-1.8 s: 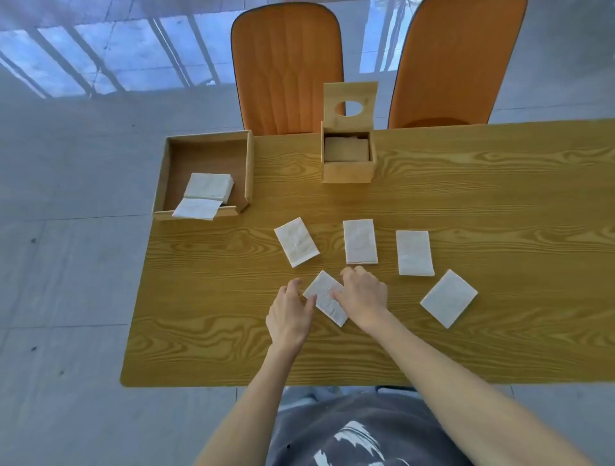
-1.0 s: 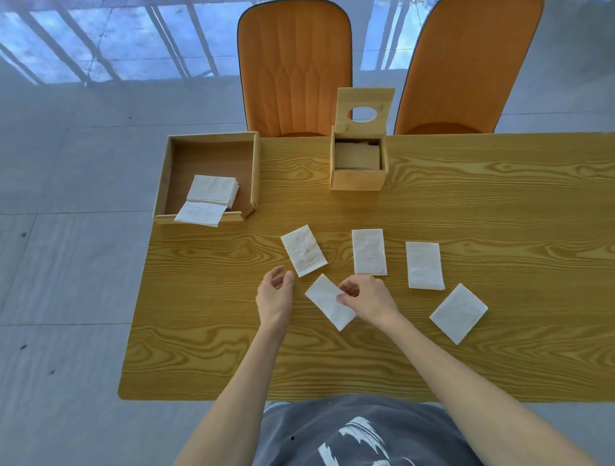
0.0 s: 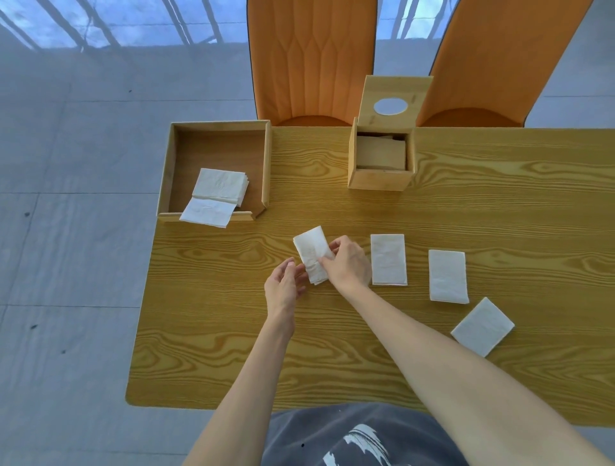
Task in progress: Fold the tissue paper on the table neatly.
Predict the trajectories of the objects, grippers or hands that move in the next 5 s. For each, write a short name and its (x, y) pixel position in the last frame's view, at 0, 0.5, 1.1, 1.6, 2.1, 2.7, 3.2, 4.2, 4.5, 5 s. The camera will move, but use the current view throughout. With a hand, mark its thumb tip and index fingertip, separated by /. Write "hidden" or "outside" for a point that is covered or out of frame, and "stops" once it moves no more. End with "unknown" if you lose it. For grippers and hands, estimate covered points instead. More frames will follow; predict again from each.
folded white tissue: (312, 253) (336, 267) (347, 274) (348, 282) hidden hidden hidden hidden hidden hidden
folded white tissue: (388, 259) (388, 259) (384, 259) (381, 261) (353, 282) (374, 284) (387, 281) hidden hidden hidden
folded white tissue: (448, 276) (448, 276) (448, 276) (448, 276) (448, 276) (448, 276) (446, 276) (396, 282) (395, 285) (406, 297)
left hand: (293, 264)/(295, 260) (332, 270)/(325, 265) (335, 273)/(334, 267) (336, 279)/(335, 274) (343, 281)/(345, 279) (367, 284)/(359, 277) (380, 280)/(375, 275) (382, 279)/(388, 279) (395, 289)/(385, 281) (401, 299)/(394, 290)
right hand: (322, 255)/(334, 244) (342, 273)/(349, 263) (394, 259)/(407, 258) (389, 264)/(390, 262) (360, 284)/(365, 281) (450, 271)/(449, 272) (453, 273)/(473, 274) (407, 281)/(407, 278) (407, 280)/(412, 278) (464, 305)/(467, 304)

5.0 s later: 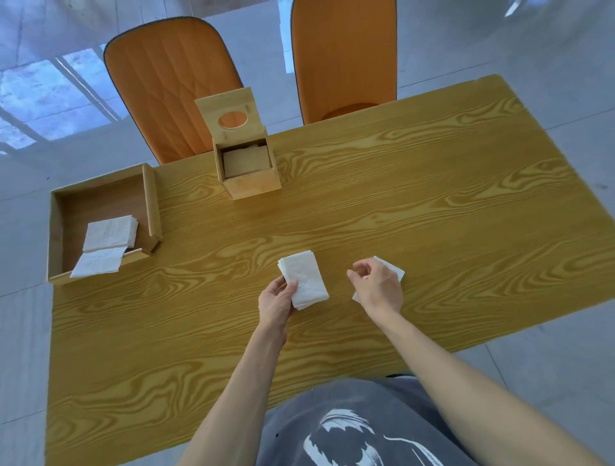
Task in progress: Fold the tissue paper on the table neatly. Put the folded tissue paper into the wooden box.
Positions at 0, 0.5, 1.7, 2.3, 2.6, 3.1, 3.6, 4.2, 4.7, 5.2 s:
folded white tissue: (304, 279) (324, 286) hidden hidden hidden hidden hidden hidden hidden hidden
folded white tissue: (388, 271) (378, 284) (321, 283) (300, 273) (283, 275) (266, 282) (268, 276) (268, 268) (252, 210) (241, 151)
left hand: (297, 282)/(293, 276) (317, 284)/(311, 279) (310, 282)/(312, 280) (298, 280)/(297, 270) (281, 285)/(276, 272) (260, 292)/(257, 279) (258, 284)/(257, 274) (254, 274)/(254, 262) (233, 205)/(228, 204) (219, 135)/(212, 137)
right hand: (352, 268)/(357, 267) (381, 284)/(406, 280) (324, 281)/(327, 274) (309, 269)/(321, 261) (290, 280)/(296, 273) (272, 286)/(275, 275) (279, 276)/(276, 269) (282, 270)/(280, 262) (267, 201)/(271, 196) (253, 132)/(266, 133)

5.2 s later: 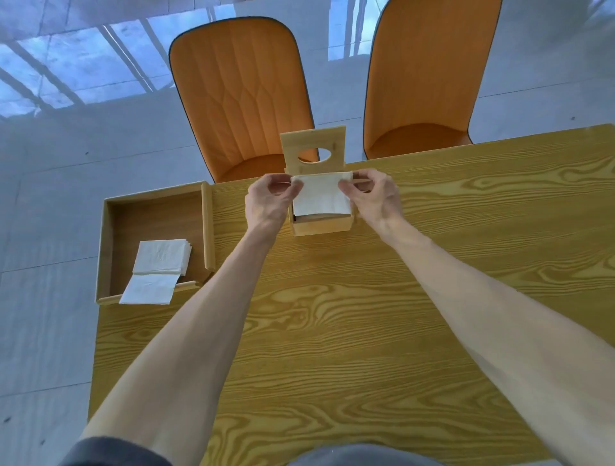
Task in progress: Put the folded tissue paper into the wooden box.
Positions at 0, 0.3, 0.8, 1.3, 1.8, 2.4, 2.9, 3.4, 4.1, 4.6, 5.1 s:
left hand: (302, 178)/(291, 176) (298, 181)/(290, 181) (297, 188)/(281, 183) (295, 223)/(287, 225) (193, 290)/(187, 289) (123, 286)/(116, 267) (136, 278)/(129, 264) (124, 259)/(142, 258) (155, 264)/(149, 261) (149, 278)/(145, 254) (160, 261)/(163, 253)
right hand: (340, 178)/(351, 176) (340, 174)/(346, 179) (337, 186)/(353, 178) (343, 206)/(347, 202) (252, 260)/(257, 240) (170, 264)/(177, 253) (166, 274)/(181, 250) (179, 258)/(179, 250) (177, 257)/(188, 250) (167, 267)/(165, 250) (191, 256)/(189, 244)

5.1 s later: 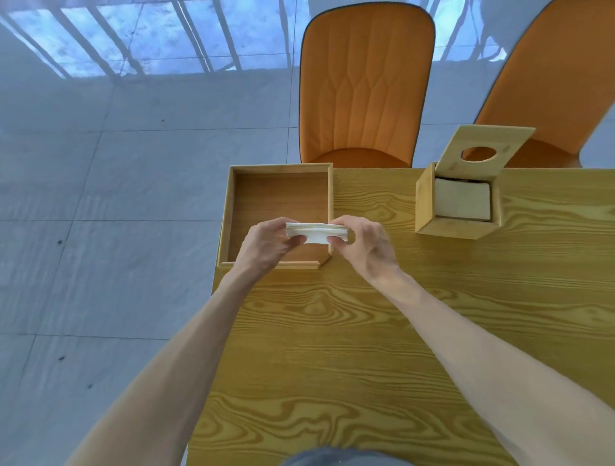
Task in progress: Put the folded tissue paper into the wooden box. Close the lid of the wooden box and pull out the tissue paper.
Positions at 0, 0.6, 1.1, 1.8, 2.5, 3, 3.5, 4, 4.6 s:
stack of white tissues: (316, 233) (489, 222) (503, 196) (490, 196) (525, 192) (525, 192) (525, 192) hidden hidden
wooden box lid with oval hole: (480, 152) (480, 152) (480, 152) (480, 152) (499, 155) (499, 190) stops
left hand: (305, 236)/(304, 229) (456, 209)/(444, 209) (463, 179)/(448, 179) (448, 186)/(428, 173) (463, 163)/(463, 126) (441, 217)/(452, 193) (452, 224)/(443, 211) (463, 209)/(453, 203) (465, 208)/(452, 203)
right hand: (332, 237)/(330, 225) (501, 216)/(502, 214) (517, 184)/(518, 181) (494, 187)/(507, 180) (533, 149)/(530, 132) (513, 218)/(510, 206) (504, 224)/(499, 220) (470, 190)/(470, 183) (472, 191)/(480, 195)

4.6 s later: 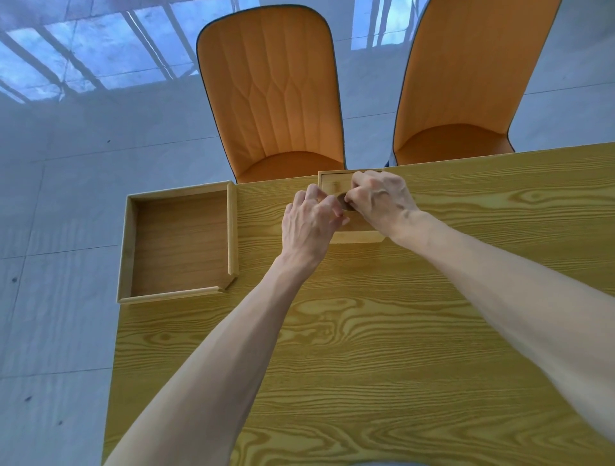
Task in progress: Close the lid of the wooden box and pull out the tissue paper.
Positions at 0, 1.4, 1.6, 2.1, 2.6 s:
left hand: (346, 218)/(336, 214) (347, 219)/(328, 196) (346, 218)/(328, 197) (347, 218)/(327, 198) (347, 221)/(321, 192)
right hand: (354, 199)/(363, 202) (364, 204)/(367, 202) (367, 204)/(371, 202) (374, 188)/(376, 185) (360, 197)/(362, 190)

